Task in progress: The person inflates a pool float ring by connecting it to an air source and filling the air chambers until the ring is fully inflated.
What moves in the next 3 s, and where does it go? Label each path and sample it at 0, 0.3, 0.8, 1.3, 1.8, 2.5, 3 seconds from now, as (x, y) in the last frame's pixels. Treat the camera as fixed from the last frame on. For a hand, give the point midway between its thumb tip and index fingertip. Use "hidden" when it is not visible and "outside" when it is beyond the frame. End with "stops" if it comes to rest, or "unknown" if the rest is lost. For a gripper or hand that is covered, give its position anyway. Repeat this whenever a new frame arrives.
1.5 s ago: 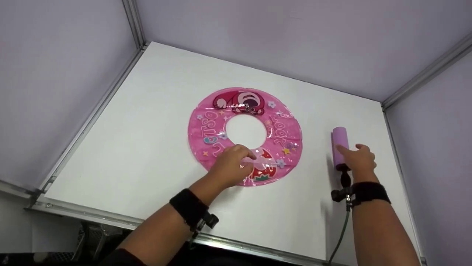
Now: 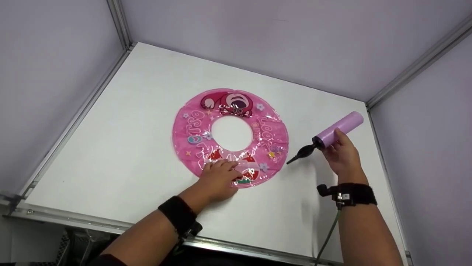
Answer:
purple hand air pump: (331, 135) (330, 135) (307, 142) (287, 147) (286, 148) (287, 151) (308, 153)
left hand: (240, 179) (241, 179) (248, 148) (258, 150) (258, 150) (262, 151) (252, 161)
right hand: (334, 129) (332, 131) (312, 138) (293, 143) (313, 140) (280, 151) (299, 151)

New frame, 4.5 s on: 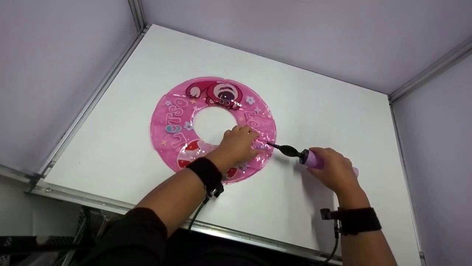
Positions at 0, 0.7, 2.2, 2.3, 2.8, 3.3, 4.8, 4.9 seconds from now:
purple hand air pump: (317, 160) (314, 161) (314, 153) (313, 154) (310, 157) (308, 161) (304, 158) (304, 159)
right hand: (308, 159) (306, 159) (303, 153) (303, 152) (301, 152) (299, 155) (293, 153) (293, 153)

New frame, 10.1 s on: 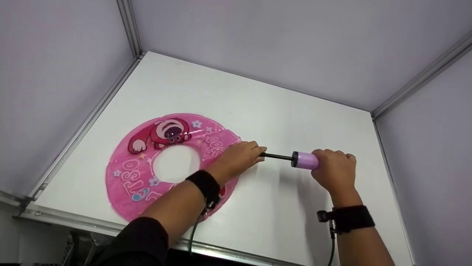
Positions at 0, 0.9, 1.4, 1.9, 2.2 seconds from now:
purple hand air pump: (308, 161) (285, 162) (317, 169) (289, 162) hidden
right hand: (315, 162) (292, 163) (324, 169) (297, 161) unknown

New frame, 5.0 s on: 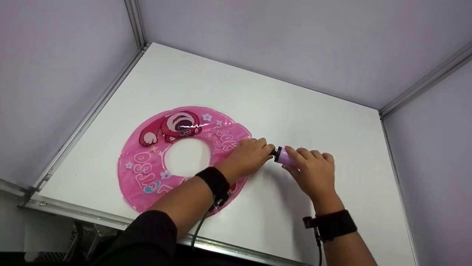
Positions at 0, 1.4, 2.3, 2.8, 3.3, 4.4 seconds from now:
purple hand air pump: (291, 158) (291, 158) (299, 160) (295, 160) (324, 173) (327, 168)
right hand: (285, 157) (286, 154) (291, 157) (287, 157) (315, 170) (317, 166)

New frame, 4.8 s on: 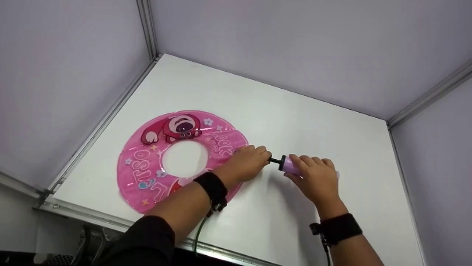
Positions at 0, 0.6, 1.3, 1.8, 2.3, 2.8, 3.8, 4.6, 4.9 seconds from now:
purple hand air pump: hidden (296, 170) (294, 166) (288, 170) (319, 179) (289, 162) (297, 168) (305, 171) (307, 173)

